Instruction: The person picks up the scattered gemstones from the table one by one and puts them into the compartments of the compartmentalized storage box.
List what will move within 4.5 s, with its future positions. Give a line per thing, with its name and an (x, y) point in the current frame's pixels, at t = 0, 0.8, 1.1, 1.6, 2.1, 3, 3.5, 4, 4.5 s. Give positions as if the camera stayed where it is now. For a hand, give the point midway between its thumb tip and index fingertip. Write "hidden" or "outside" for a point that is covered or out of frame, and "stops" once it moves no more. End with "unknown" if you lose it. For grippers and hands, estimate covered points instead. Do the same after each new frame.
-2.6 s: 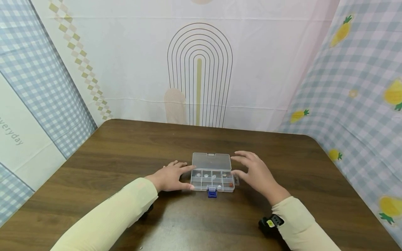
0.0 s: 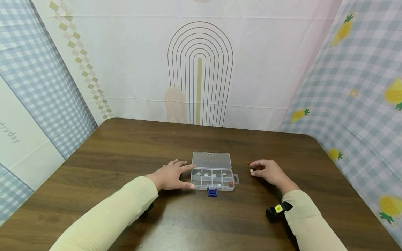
right hand: (251, 170) (251, 171) (251, 171) (251, 171) (249, 166) (243, 163) (234, 166) (225, 169) (218, 172)

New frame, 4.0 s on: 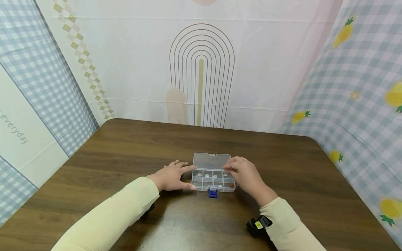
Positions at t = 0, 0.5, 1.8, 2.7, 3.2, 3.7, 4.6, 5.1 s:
right hand: (226, 170) (219, 173) (208, 182) (211, 172) (221, 163) (230, 156) (240, 154) (244, 155)

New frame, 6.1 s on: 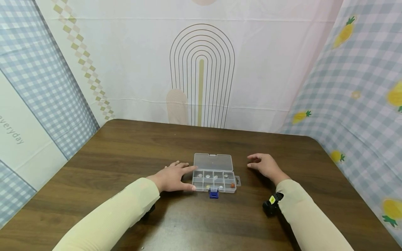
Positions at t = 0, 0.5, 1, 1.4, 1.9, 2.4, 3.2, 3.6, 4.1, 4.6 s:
small amber-brown gemstone: (249, 164) (249, 164) (250, 164) (250, 164) (250, 164) (246, 160) (237, 160) (232, 162) (224, 160) (214, 167)
right hand: (249, 161) (249, 164) (250, 164) (250, 164) (250, 164) (247, 159) (239, 160) (233, 163) (225, 162) (216, 169)

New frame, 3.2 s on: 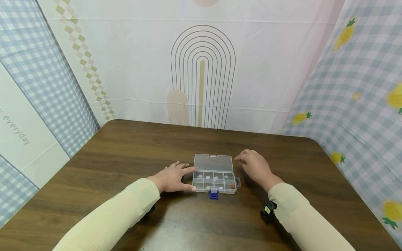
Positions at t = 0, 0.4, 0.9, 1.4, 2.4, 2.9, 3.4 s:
small amber-brown gemstone: (237, 161) (232, 163) (224, 161) (214, 168) (201, 176) (200, 179) hidden
right hand: (239, 161) (233, 163) (225, 163) (216, 169) (203, 177) (200, 180) (198, 181)

